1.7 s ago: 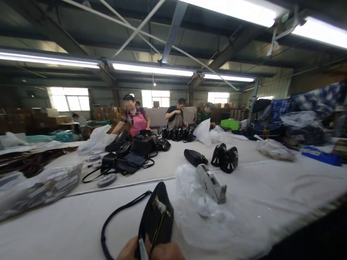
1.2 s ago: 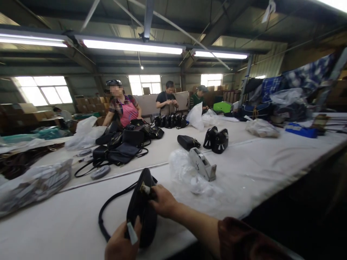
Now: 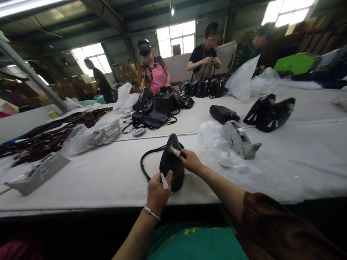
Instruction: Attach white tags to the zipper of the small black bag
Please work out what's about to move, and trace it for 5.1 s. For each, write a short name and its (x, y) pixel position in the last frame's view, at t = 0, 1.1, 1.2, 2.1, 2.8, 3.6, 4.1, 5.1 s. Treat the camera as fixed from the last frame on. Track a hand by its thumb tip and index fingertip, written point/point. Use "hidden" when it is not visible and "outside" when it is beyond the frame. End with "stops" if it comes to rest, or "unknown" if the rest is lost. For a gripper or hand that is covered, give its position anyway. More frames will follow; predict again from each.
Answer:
small translucent white wrapping piece: hidden hidden hidden hidden hidden (224, 150) (177, 189) (173, 193)
left hand: (170, 173)/(167, 184) (166, 195)/(164, 193) (170, 197)/(169, 196) (173, 182)/(173, 185) (172, 186)/(172, 184) (174, 185)/(172, 185) (173, 186)/(172, 188) (171, 190)/(172, 193)
right hand: (180, 156)/(180, 158) (177, 181)/(176, 183) (177, 181)/(175, 182) (224, 153)/(227, 156) (220, 152)/(224, 155) (222, 152)/(222, 150) (179, 186)/(179, 189) (175, 188)/(174, 189)

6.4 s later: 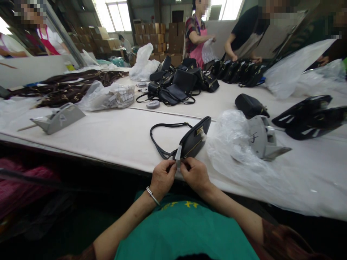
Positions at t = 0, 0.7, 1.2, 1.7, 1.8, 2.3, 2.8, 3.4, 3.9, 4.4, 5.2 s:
small translucent white wrapping piece: (178, 169) (178, 168) (179, 167) (182, 166) (182, 166) (182, 165) (181, 166) (180, 165) (181, 164) stops
left hand: (176, 165)/(178, 164) (178, 160)/(178, 166) (181, 162)/(182, 164) stops

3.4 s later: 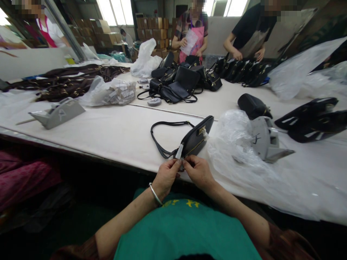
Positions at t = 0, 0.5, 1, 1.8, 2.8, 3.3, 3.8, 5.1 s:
small translucent white wrapping piece: (181, 165) (182, 164) (182, 162) (181, 161) (180, 156) (178, 155) (179, 155) (180, 161)
left hand: (182, 160)/(183, 163) (183, 162)/(182, 162) (183, 162)/(182, 162) (184, 160)/(181, 160) (182, 161)/(179, 158) (179, 160)/(178, 158) (180, 160)/(177, 158) (182, 161)/(180, 162)
right hand: (184, 161)/(183, 165) (183, 160)/(184, 165) (189, 161)/(182, 159) (183, 159)/(181, 162) (291, 141)/(287, 140) (285, 138)/(286, 141) (287, 156)/(289, 159) (182, 158)/(184, 162)

